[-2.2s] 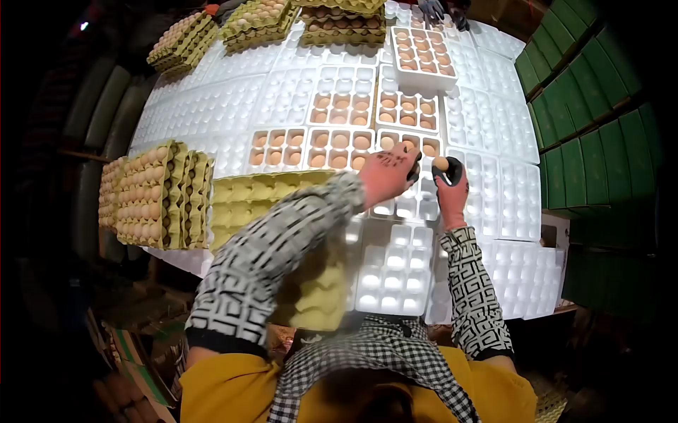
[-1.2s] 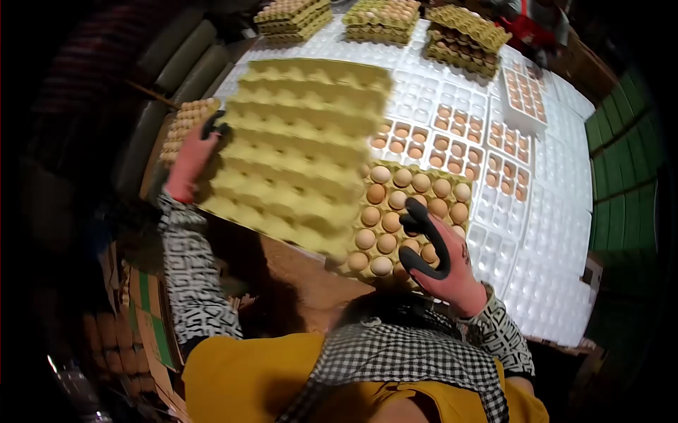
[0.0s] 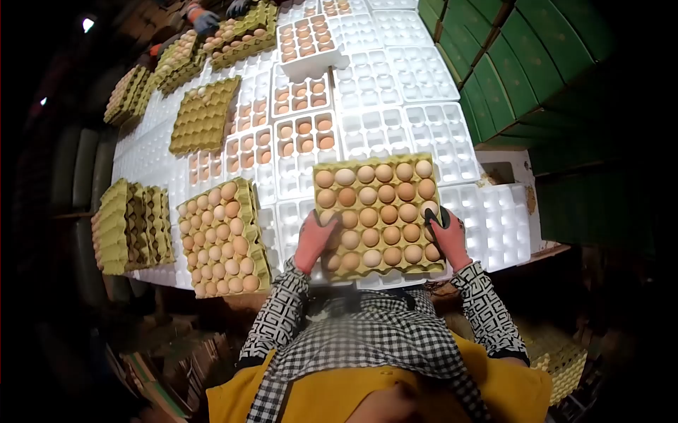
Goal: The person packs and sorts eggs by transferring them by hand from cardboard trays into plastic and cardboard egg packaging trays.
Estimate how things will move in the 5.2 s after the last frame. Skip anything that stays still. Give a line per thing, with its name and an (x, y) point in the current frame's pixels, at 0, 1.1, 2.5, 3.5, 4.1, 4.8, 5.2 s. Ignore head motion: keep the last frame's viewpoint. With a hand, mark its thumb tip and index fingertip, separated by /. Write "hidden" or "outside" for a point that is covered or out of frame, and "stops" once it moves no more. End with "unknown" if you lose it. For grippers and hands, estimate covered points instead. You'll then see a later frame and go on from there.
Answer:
handful of eggs: hidden (382, 170) (349, 96) stops
handful of eggs: hidden (438, 167) (388, 92) stops
handful of eggs: hidden hidden (368, 193) (347, 101) (350, 113) (354, 126) (354, 126)
handful of eggs: hidden hidden (392, 195) (393, 94) (389, 108) (384, 122) (384, 122)
handful of eggs: hidden hidden hidden hidden hidden (298, 181) (326, 184)
handful of eggs: hidden hidden hidden hidden hidden (350, 215) (374, 210)
left hand: (334, 218)/(322, 210) (380, 170)/(382, 153) (367, 206)/(378, 179) (346, 101)/(340, 99) (362, 128)/(364, 107) (288, 175)/(302, 169) (327, 189)/(326, 175)
right hand: (428, 220)/(437, 209) (433, 170)/(423, 154) (396, 200)/(393, 179) (394, 100)/(396, 82) (386, 124)/(383, 106) (357, 224)/(358, 204) (384, 213)/(373, 200)

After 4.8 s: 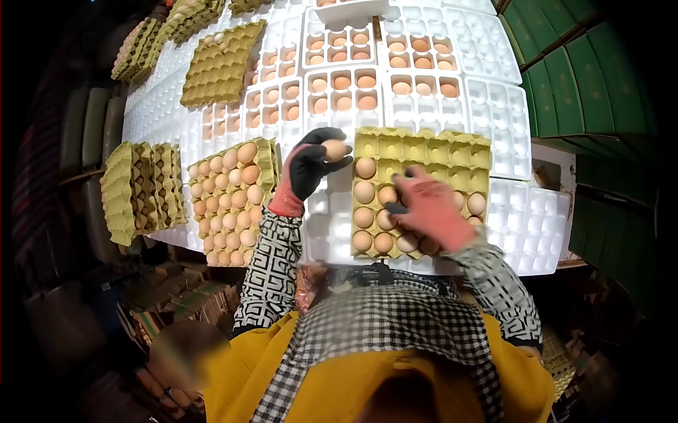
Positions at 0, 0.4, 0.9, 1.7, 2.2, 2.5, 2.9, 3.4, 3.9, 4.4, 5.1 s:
handful of eggs: (334, 150) (366, 156) (471, 57) stops
handful of eggs: (390, 195) (419, 195) (505, 106) (501, 73) stops
handful of eggs: hidden hidden hidden (439, 174) (414, 155) (433, 192) (418, 171) (443, 200) (496, 96) (489, 94) (489, 94)
handful of eggs: hidden hidden hidden (485, 193) (468, 204) (509, 211) (502, 201) (480, 205) (511, 53) hidden hidden
left hand: (323, 144)/(340, 136) (369, 165)/(368, 147) (477, 60)/(468, 52) (444, 166)/(463, 136) (411, 137)/(428, 140) (439, 204)/(440, 186) (428, 178)/(438, 149) (443, 206)/(449, 179) (501, 102)/(490, 78) (470, 107)/(481, 94) (374, 204)/(386, 173)
right hand: (399, 210)/(401, 185) (432, 203)/(421, 184) (497, 113)/(510, 92) (487, 199)/(498, 176) (469, 204)/(474, 191) (505, 196)/(496, 184) (506, 208)/(497, 175) (479, 219)/(481, 193) (512, 54)/(522, 40) (537, 126)/(550, 109) (448, 211)/(448, 172)

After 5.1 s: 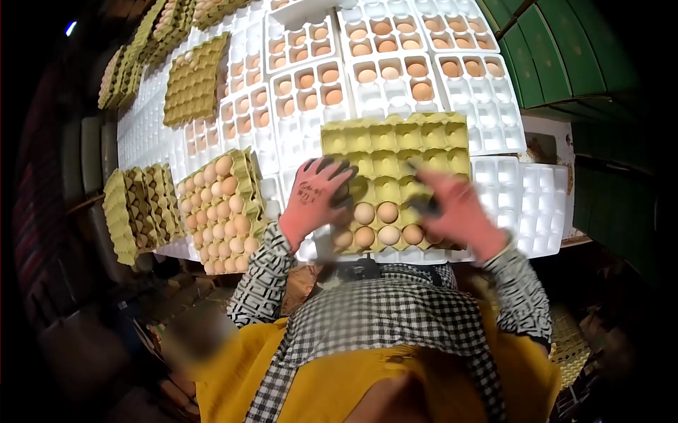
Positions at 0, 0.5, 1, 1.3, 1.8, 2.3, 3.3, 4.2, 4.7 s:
handful of eggs: (341, 209) (338, 215) (359, 91) (393, 79) (479, 90) (483, 93) (483, 93) hidden hidden
handful of eggs: hidden (363, 214) (397, 83) (449, 79) (458, 88) (467, 99) hidden hidden hidden
handful of eggs: hidden hidden hidden hidden (466, 211) (470, 218) (510, 112) (468, 116) hidden
handful of eggs: hidden hidden hidden hidden (422, 231) (420, 238) (496, 115) hidden hidden
left hand: (345, 202)/(351, 168) (337, 221)/(335, 207) (361, 96)/(350, 88) (401, 78)/(393, 68) (486, 93)/(487, 72) (411, 248)/(425, 224) (487, 122)/(485, 105) (351, 260)/(351, 231) (336, 256)/(341, 230)
right hand: (416, 202)/(410, 161) (361, 239)/(365, 208) (397, 93)/(401, 74) (446, 85)/(450, 65) (524, 181)/(528, 161) (469, 226)/(476, 200) (500, 120)/(511, 104) (470, 123)/(473, 109) (385, 255)/(381, 230)

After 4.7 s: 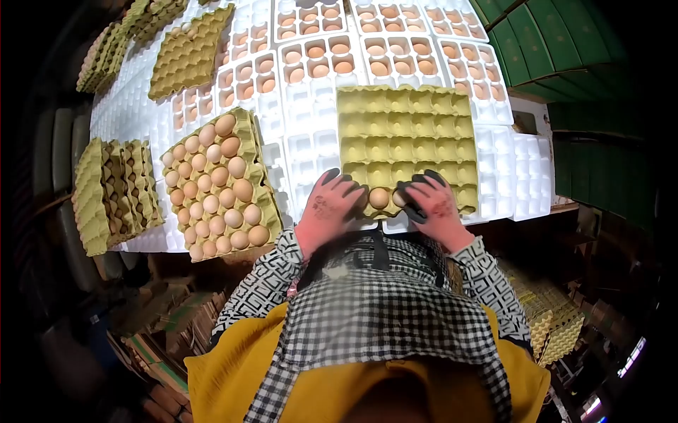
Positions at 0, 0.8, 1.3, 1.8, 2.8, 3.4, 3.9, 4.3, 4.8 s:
yellow cardboard egg tray: (407, 150) (407, 150) (413, 147) (409, 146) (88, 198) stops
yellow cardboard egg tray: (219, 186) (219, 186) (219, 186) (219, 186) (219, 186) (220, 188) (334, 171) (381, 164) (380, 165)
handful of eggs: (373, 198) (509, 119) (489, 111) hidden hidden hidden hidden hidden hidden
pale egg: (400, 197) (508, 112) hidden hidden hidden hidden hidden hidden hidden
handful of eggs: hidden hidden hidden hidden hidden hidden hidden (433, 96) (404, 94)
left hand: (356, 216)/(364, 185) (510, 135)/(509, 113) (440, 112)/(430, 82) (367, 140)/(350, 127) (92, 251)/(87, 254) (169, 206)/(185, 199) (272, 192)/(284, 184) (327, 170)/(299, 152) (322, 65)/(332, 55)
right hand: (408, 212)/(405, 183) (511, 123)/(519, 106) (505, 130)/(511, 109) (494, 137)/(499, 128) (252, 198)/(251, 178) (236, 183)/(268, 162) (389, 180)/(413, 150) (454, 138)/(466, 110) (407, 98)/(414, 84)

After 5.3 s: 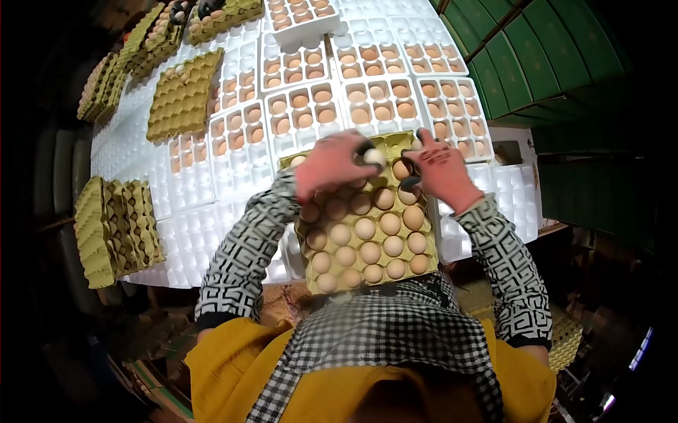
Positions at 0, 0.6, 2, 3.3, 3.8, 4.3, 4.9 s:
handful of eggs: (372, 158) (414, 178) hidden hidden hidden hidden hidden
handful of eggs: (406, 167) (525, 188) hidden hidden hidden hidden hidden
handful of eggs: hidden hidden (387, 199) (491, 241) (514, 217) hidden hidden
handful of eggs: hidden hidden (406, 196) (518, 208) (526, 212) hidden hidden
handful of eggs: hidden hidden hidden hidden hidden (302, 190) (293, 168)
handful of eggs: hidden hidden hidden hidden hidden (324, 160) (312, 169)
left hand: (371, 171)/(367, 150) (412, 192)/(409, 160) (387, 215)/(393, 187) (497, 251)/(487, 225) (509, 244)/(519, 225) (314, 192)/(278, 183) (298, 183)/(294, 157)
right hand: (416, 173)/(417, 160) (527, 197)/(533, 184) (408, 212)/(406, 181) (514, 227)/(519, 206) (522, 233)/(527, 220) (405, 202)/(398, 169) (328, 179)/(315, 152)

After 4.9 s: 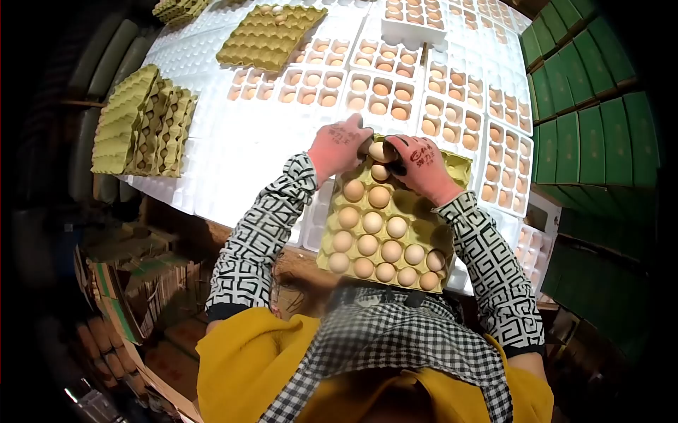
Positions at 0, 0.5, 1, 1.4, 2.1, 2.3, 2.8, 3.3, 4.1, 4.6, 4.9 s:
handful of eggs: (360, 143) (351, 188) (348, 187) (357, 216) (440, 275) (481, 289) (485, 263) (472, 259) stops
handful of eggs: (380, 151) (389, 170) (405, 190) (387, 191) (524, 263) (531, 301) (501, 272) (498, 272) stops
handful of eggs: hidden hidden hidden hidden hidden hidden hidden hidden (428, 245) (408, 229) (483, 290)
handful of eggs: hidden hidden hidden hidden hidden hidden hidden (431, 267) (432, 258) (436, 286) (522, 297)
left hand: (359, 158)/(366, 133) (343, 199)/(350, 166) (347, 203)/(341, 172) (371, 220)/(381, 199) (455, 292)/(454, 265) (484, 305)/(495, 280) (486, 281)/(492, 258) (464, 283)/(475, 268) (419, 259)/(427, 231) (401, 242)/(406, 223) (476, 308)/(483, 281)
right hand: (390, 166)/(390, 137) (390, 174)/(397, 162) (417, 178)/(395, 165) (398, 205)/(404, 188) (538, 259)/(528, 242) (542, 298)/(537, 287) (502, 284)/(515, 269) (493, 298)/(503, 283) (431, 269)/(443, 253) (443, 302)/(447, 279) (515, 306)/(527, 297)

